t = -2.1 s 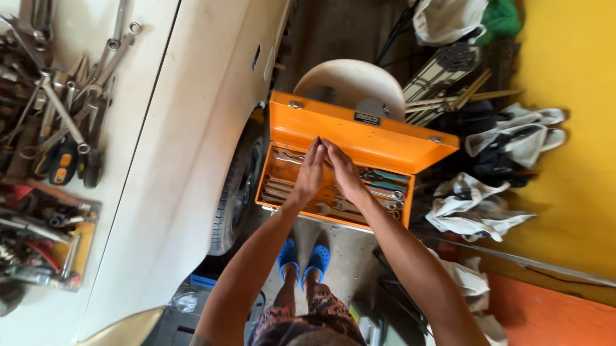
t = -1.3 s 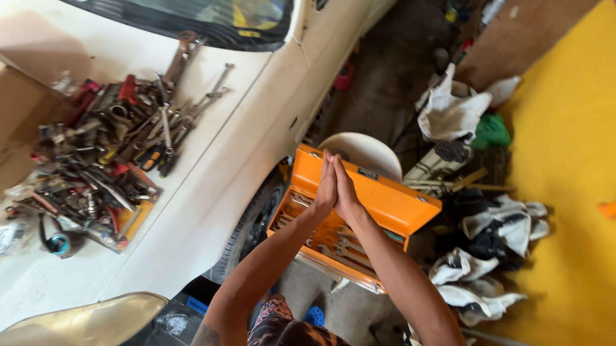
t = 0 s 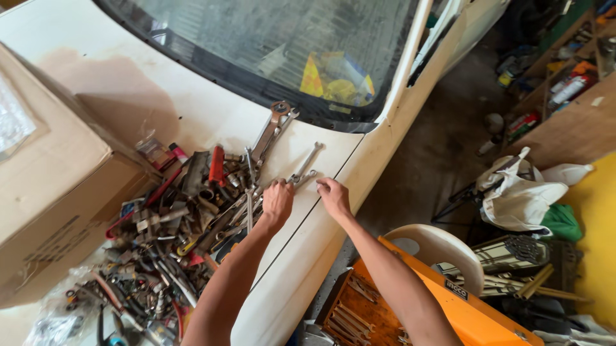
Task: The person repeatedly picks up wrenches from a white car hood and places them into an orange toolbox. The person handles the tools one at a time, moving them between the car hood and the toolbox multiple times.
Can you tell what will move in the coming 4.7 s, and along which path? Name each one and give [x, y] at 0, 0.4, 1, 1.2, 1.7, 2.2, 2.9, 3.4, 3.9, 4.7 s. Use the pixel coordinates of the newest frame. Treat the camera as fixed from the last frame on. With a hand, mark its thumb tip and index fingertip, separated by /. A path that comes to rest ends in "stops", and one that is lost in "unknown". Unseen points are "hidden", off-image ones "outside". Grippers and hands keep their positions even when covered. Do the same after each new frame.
silver combination wrench: hidden [316, 169] [416, 236] [432, 261] [417, 295] [399, 291] [364, 291] [356, 294] [354, 290] hidden
left hand: [290, 190]/[288, 191] [319, 180]/[315, 176] [407, 215]/[410, 214] [433, 244]/[433, 243] [401, 275]/[401, 274] [384, 281]/[383, 270] [346, 277]/[349, 277] [345, 284]/[350, 280] [340, 282]/[343, 277] [332, 228]/[331, 227]
right hand: [319, 185]/[319, 181] [334, 189]/[332, 184] [427, 259]/[424, 253] [435, 284]/[432, 278] [434, 322]/[429, 312] [416, 312]/[416, 302] [381, 301]/[381, 300] [369, 302]/[369, 300] [367, 299]/[366, 296] [348, 237]/[347, 229]

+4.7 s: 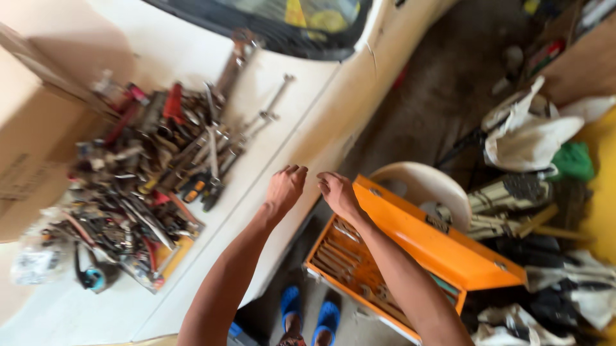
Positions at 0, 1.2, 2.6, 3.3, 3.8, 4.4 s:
silver combination wrench: [277, 96] [280, 112] [371, 179] [356, 228] [347, 230] [346, 226]
left hand: [303, 176]/[303, 175] [273, 122]/[274, 123] [362, 148]/[359, 163] [346, 226]/[344, 219] [336, 228]/[337, 223] [332, 230]/[334, 224]
right hand: [321, 184]/[319, 176] [292, 142]/[291, 120] [380, 196]/[379, 185] [365, 238]/[365, 232] [354, 243]/[353, 237] [356, 239]/[351, 228]

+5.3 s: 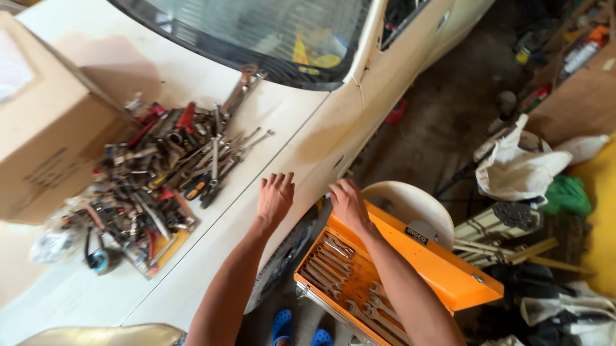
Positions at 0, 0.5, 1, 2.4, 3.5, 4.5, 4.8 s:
short silver combination wrench: [257, 141] [257, 141] [270, 149] [352, 203] [336, 258] hidden hidden
left hand: [292, 185]/[290, 175] [254, 191]/[254, 187] [251, 164]/[252, 161] [332, 191]/[334, 189] [331, 241]/[331, 237] [290, 187]/[293, 178] [240, 169]/[240, 164]
right hand: [331, 194]/[331, 186] [296, 186]/[293, 178] [280, 164]/[278, 159] [359, 201]/[358, 197] [347, 252]/[347, 248] [307, 185]/[306, 181] [274, 171]/[272, 166]

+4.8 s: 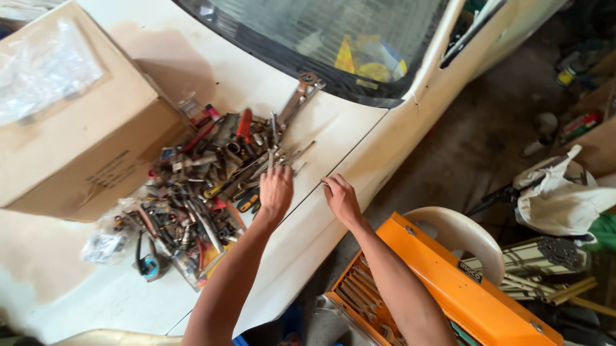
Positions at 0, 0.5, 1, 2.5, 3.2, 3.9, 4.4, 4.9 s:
small silver wrench: [274, 129] [274, 129] [281, 126] [408, 242] [363, 266] [356, 256] hidden hidden
left hand: [286, 177]/[286, 172] [269, 156]/[269, 155] [273, 141]/[272, 138] [396, 232]/[396, 230] [344, 253]/[346, 251] [344, 251]/[347, 248] [325, 195]/[328, 193] [277, 180]/[266, 164]
right hand: [325, 185]/[323, 179] [295, 164]/[294, 159] [282, 149]/[292, 150] [414, 248]/[414, 244] [366, 279]/[365, 277] [359, 258]/[358, 256] [335, 196]/[334, 193] [296, 184]/[297, 181]

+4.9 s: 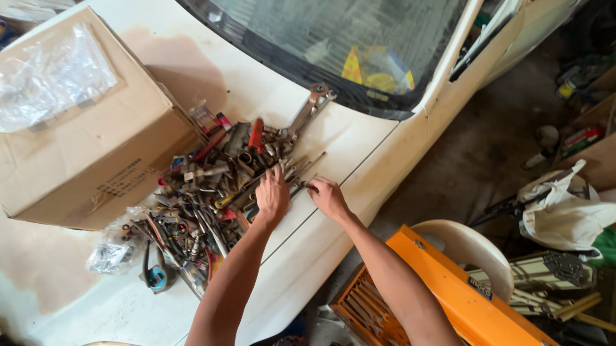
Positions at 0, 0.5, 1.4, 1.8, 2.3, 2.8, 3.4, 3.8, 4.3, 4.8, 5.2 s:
shiny long combination wrench: [281, 173] [278, 176] [418, 220] [421, 267] [378, 280] [368, 275] hidden hidden hidden hidden hidden
slim silver wrench: hidden hidden hidden hidden hidden hidden hidden hidden hidden [316, 132] [340, 135]
left hand: [289, 185]/[278, 168] [286, 174]/[281, 173] [412, 218]/[407, 212] [411, 257]/[413, 252] [364, 259]/[366, 256] [358, 263]/[358, 260] [365, 247]/[368, 243] [340, 206]/[343, 202] [299, 163]/[297, 159] [300, 152]/[299, 148] [328, 149]/[323, 153]
right hand: [309, 189]/[309, 186] [312, 189]/[311, 185] [440, 234]/[446, 231] [439, 285]/[441, 278] [396, 292]/[394, 293] [382, 285]/[384, 283] [385, 261]/[384, 257] [353, 216]/[352, 210] [320, 180]/[319, 174] [324, 171]/[328, 164] [332, 160]/[335, 158]

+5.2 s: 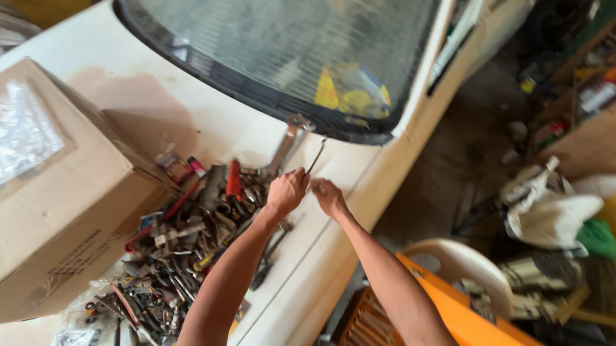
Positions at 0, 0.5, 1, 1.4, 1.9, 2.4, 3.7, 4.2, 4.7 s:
slim silver wrench: [316, 159] [441, 225] [473, 337] [436, 341] [388, 329] [367, 289] hidden hidden hidden
left hand: [306, 176]/[301, 180] [422, 239]/[408, 239] [461, 330]/[454, 324] [418, 327]/[416, 320] [376, 318]/[369, 312] [357, 284]/[358, 278] [305, 201]/[306, 198] [274, 169]/[266, 165] [282, 165]/[273, 164]
right hand: [312, 185]/[314, 181] [432, 229]/[431, 229] outside/[499, 345] outside [406, 342]/[406, 338] [378, 298]/[376, 300] [319, 212]/[313, 201] [301, 192]/[289, 176] [306, 191]/[291, 178]

